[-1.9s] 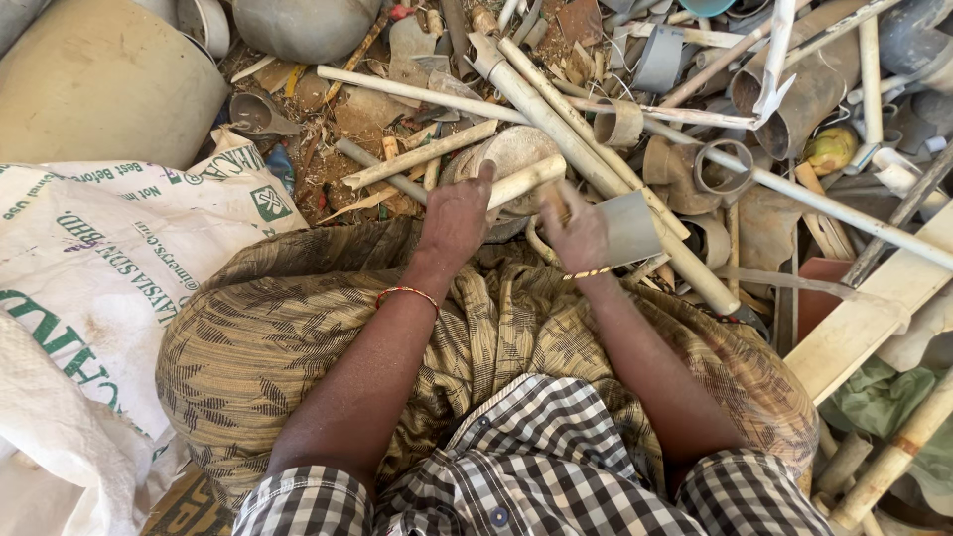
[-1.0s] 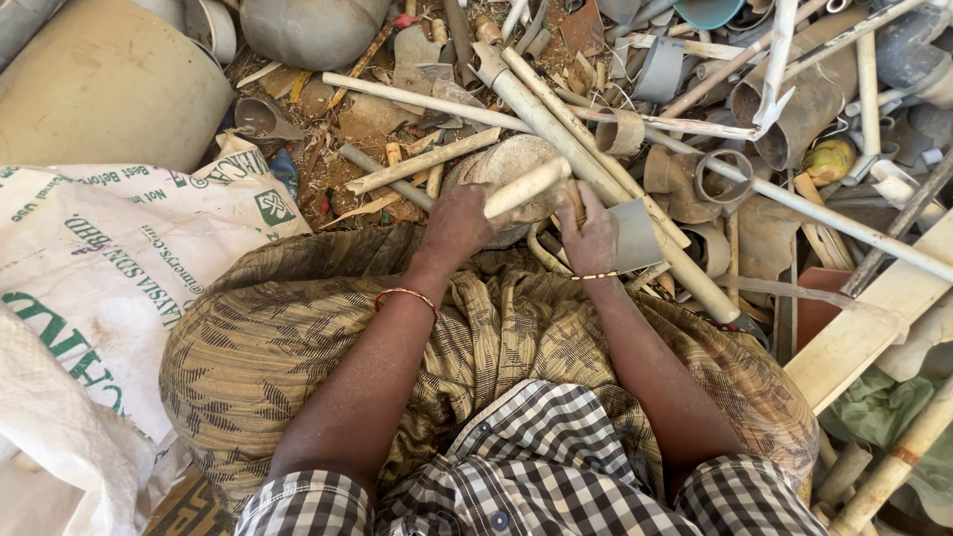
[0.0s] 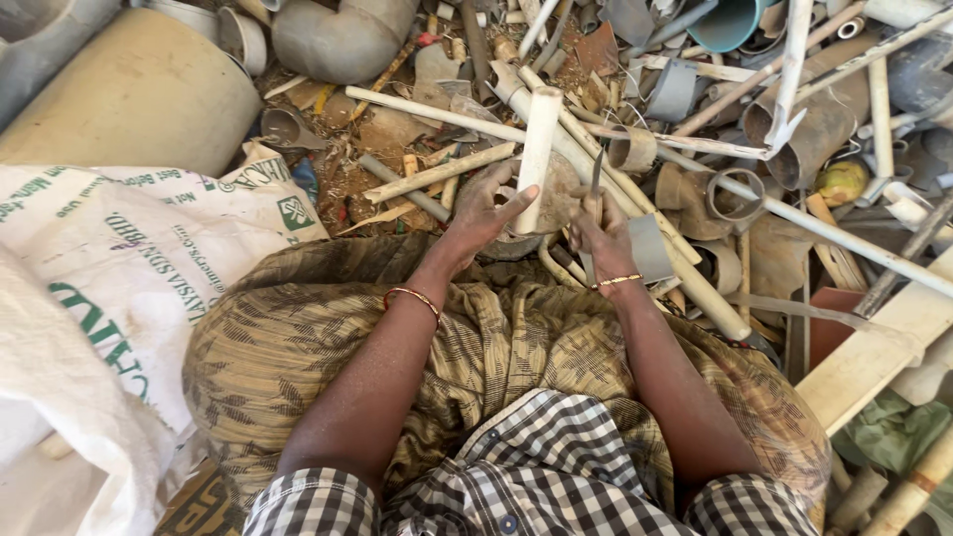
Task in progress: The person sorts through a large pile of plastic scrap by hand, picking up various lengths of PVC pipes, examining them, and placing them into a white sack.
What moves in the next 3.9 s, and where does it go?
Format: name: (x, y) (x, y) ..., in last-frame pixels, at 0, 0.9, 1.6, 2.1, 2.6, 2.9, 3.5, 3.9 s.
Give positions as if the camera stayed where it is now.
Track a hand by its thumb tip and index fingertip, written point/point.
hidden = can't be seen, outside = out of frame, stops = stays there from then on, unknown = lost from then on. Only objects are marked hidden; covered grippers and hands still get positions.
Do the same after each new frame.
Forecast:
short cream PVC pipe: (536, 161) (531, 190) (532, 184) stops
wooden-handled knife: (594, 194) (600, 198) (570, 207) (572, 200) (570, 199) (581, 195) (529, 222) (535, 217)
left hand: (534, 196)/(523, 169) (517, 203)/(504, 192) (518, 206)/(493, 229) (519, 212)/(488, 243) (519, 216)/(489, 237) (519, 216)/(494, 205) (502, 220)/(493, 186) (521, 209)/(496, 188)
right hand: (569, 210)/(574, 195) (576, 206)/(581, 200) (554, 213)/(551, 211) (558, 205)/(559, 211) (554, 214)/(560, 201) (567, 207)/(572, 194) (544, 224)/(552, 213) (540, 223)/(546, 212)

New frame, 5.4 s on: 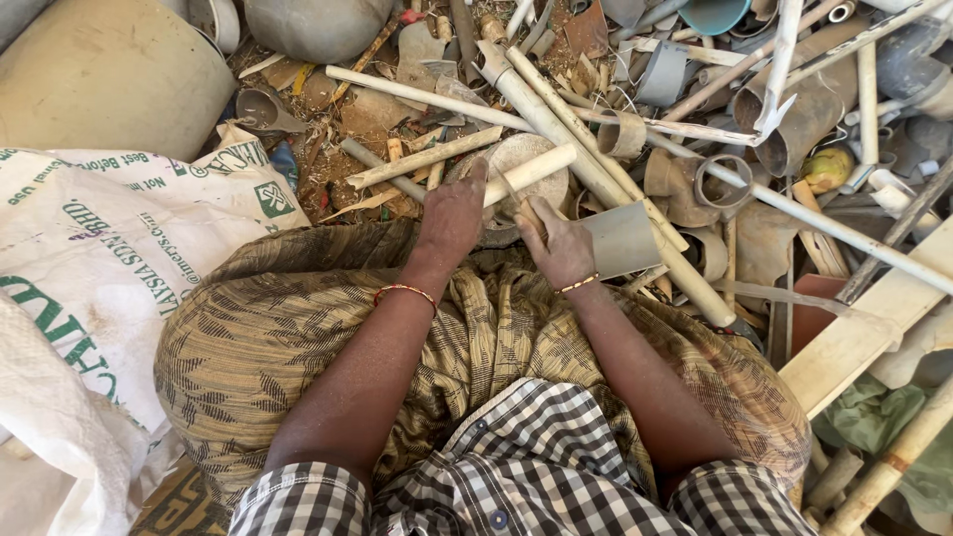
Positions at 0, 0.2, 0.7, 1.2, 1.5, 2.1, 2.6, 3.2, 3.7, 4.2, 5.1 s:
wooden-handled knife: (523, 203) (569, 183) (548, 203) (537, 198) (531, 203) (546, 198) (547, 198) (554, 195) (548, 200) (590, 177) (571, 190)
left hand: (488, 201)/(474, 159) (502, 196)/(480, 179) (506, 192)/(485, 174) (506, 191)/(489, 185) (508, 191)/(488, 190) (496, 185)/(482, 207) (496, 185)/(478, 213) (503, 194)/(484, 203) (501, 215)/(471, 166) (505, 206)/(479, 177) (502, 203)/(480, 169)
right hand: (530, 211)/(538, 200) (554, 193)/(558, 198) (542, 198)/(553, 183) (539, 203)/(549, 192) (534, 205)/(541, 194) (552, 199)/(566, 178) (545, 196)/(556, 180) (548, 198)/(555, 190) (544, 197)/(548, 194) (582, 183)/(588, 179) (551, 193)/(560, 190)

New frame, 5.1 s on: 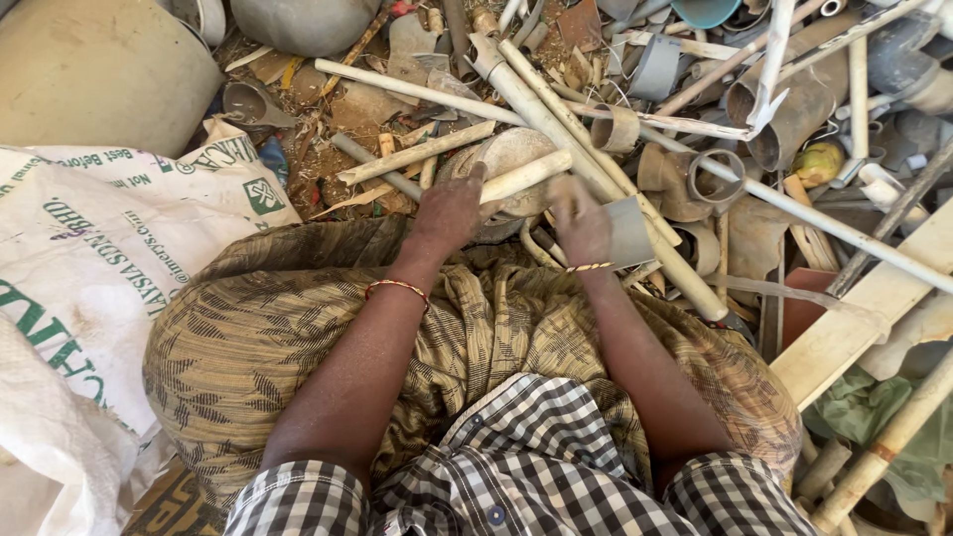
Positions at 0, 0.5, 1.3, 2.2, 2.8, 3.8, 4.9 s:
wooden-handled knife: (570, 191) (576, 177) (545, 201) (529, 201) (531, 201) (560, 190) (573, 185)
right hand: (550, 193)/(559, 190) (562, 188)/(568, 182) (545, 193)/(542, 197) (532, 204)/(536, 200) (538, 200)/(537, 196) (554, 184)/(550, 186) (561, 188)/(569, 186)

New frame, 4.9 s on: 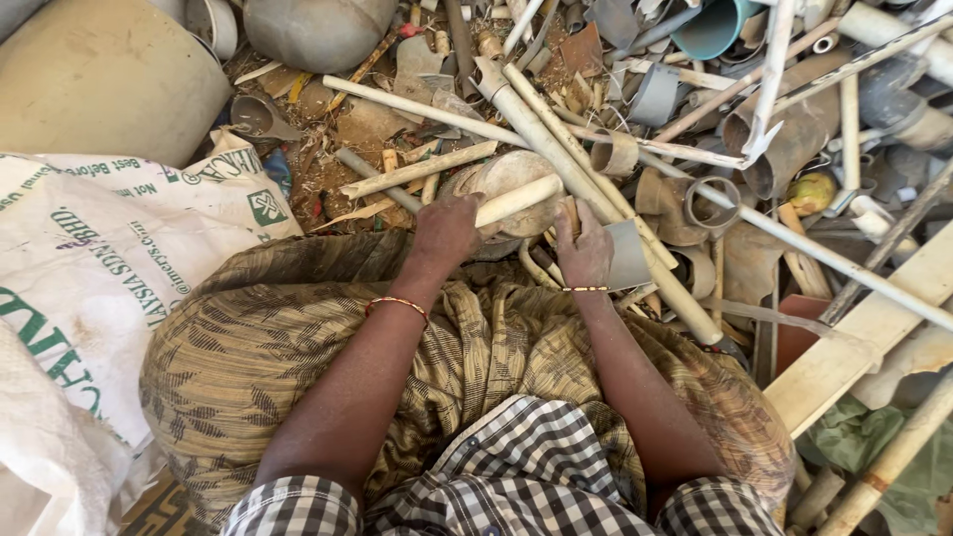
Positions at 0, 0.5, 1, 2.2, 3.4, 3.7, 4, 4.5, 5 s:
wooden-handled knife: (570, 205) (569, 205) (546, 214) (538, 217) (561, 209) (563, 211) (526, 230) (562, 201) (574, 208)
left hand: (489, 229)/(480, 200) (497, 230)/(475, 202) (507, 225)/(485, 194) (499, 204)/(485, 201) (490, 193)/(478, 217) (481, 178)/(487, 215) (476, 184)/(491, 212) (508, 215)/(495, 217) (481, 196)/(479, 223)
right hand: (559, 208)/(567, 206) (563, 205)/(567, 207) (542, 217)/(542, 216) (543, 216)/(545, 216) (553, 207)/(554, 217) (552, 208)/(553, 211) (527, 227)/(530, 226) (552, 210)/(564, 210) (555, 206)/(556, 204)

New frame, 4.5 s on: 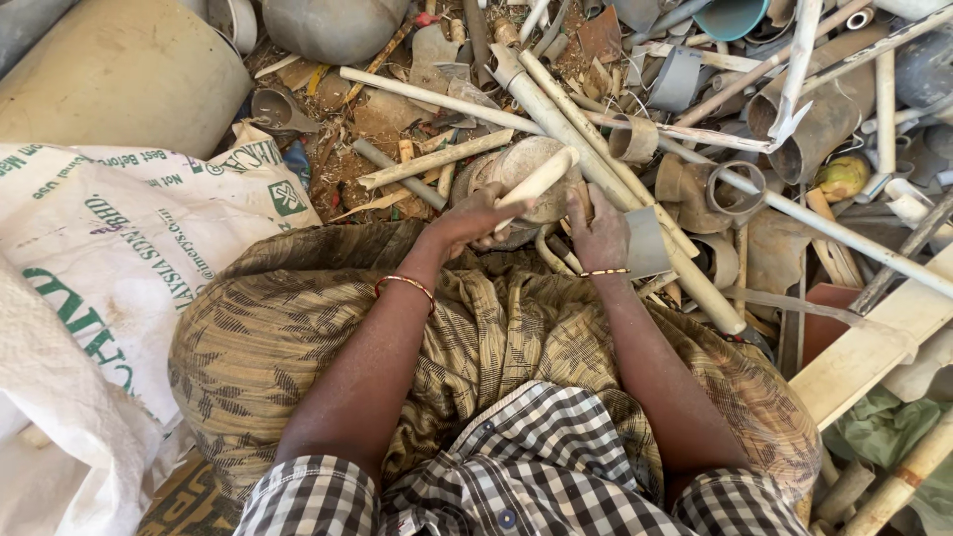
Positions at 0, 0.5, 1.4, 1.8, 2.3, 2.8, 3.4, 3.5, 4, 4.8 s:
short cream PVC pipe: (533, 185) (534, 192) (530, 184) (531, 180) (529, 158) (501, 217) (434, 209) (419, 206) (418, 194) (414, 189)
wooden-handled knife: (579, 185) (593, 192) (557, 210) (540, 207) (662, 183) (680, 245) (599, 254) (586, 228) (555, 182) (560, 182)
left hand: (525, 200)/(512, 203) (498, 182)/(496, 210) (515, 202)/(497, 201) (515, 200)/(496, 196) (509, 170)/(531, 189) (498, 209)/(548, 213) (438, 214)/(452, 200) (425, 210)/(440, 201) (430, 202)/(441, 201) (428, 201)/(429, 202)
right hand: (569, 194)/(582, 194) (572, 190)/(574, 188) (549, 205)/(555, 213) (549, 207)/(549, 202) (663, 186)/(655, 189) (678, 246)/(662, 258) (607, 259)/(617, 234) (596, 242)/(607, 213) (569, 201)/(588, 161) (573, 211)/(609, 145)

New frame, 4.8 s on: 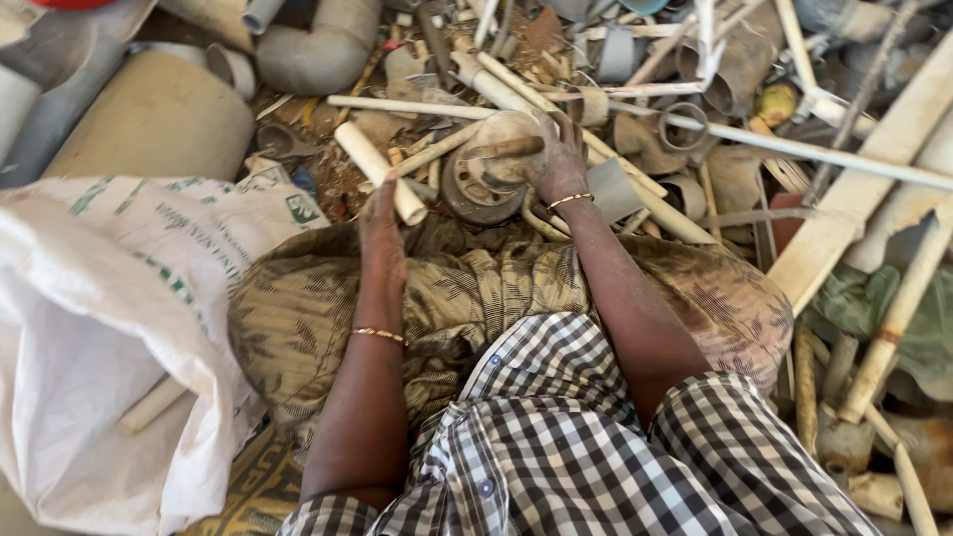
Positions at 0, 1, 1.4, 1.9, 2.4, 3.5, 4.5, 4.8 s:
short cream PVC pipe: (380, 173) (376, 170) (379, 169) (382, 167) (376, 164) (386, 181) (403, 175) (439, 165)
curved grey plastic piece: (608, 192) (593, 196) (634, 163) (623, 140) stops
long thin cream PVC strip: hidden hidden (599, 223) (599, 223) (599, 223) (622, 213) (572, 263) (587, 224)
left hand: (391, 177)/(396, 185) (390, 176)/(398, 185) (393, 175)/(401, 182) (397, 174)/(406, 180) (391, 172)/(401, 174) (389, 173)/(402, 167) (430, 199)/(414, 162) (461, 178)/(447, 162)
right hand: (523, 175)/(538, 110) (624, 226)/(611, 209) (681, 172)/(664, 161) (638, 244)/(635, 235) (621, 242)/(626, 242) (695, 276)/(699, 243) (606, 293)/(602, 265) (632, 266)/(589, 216)

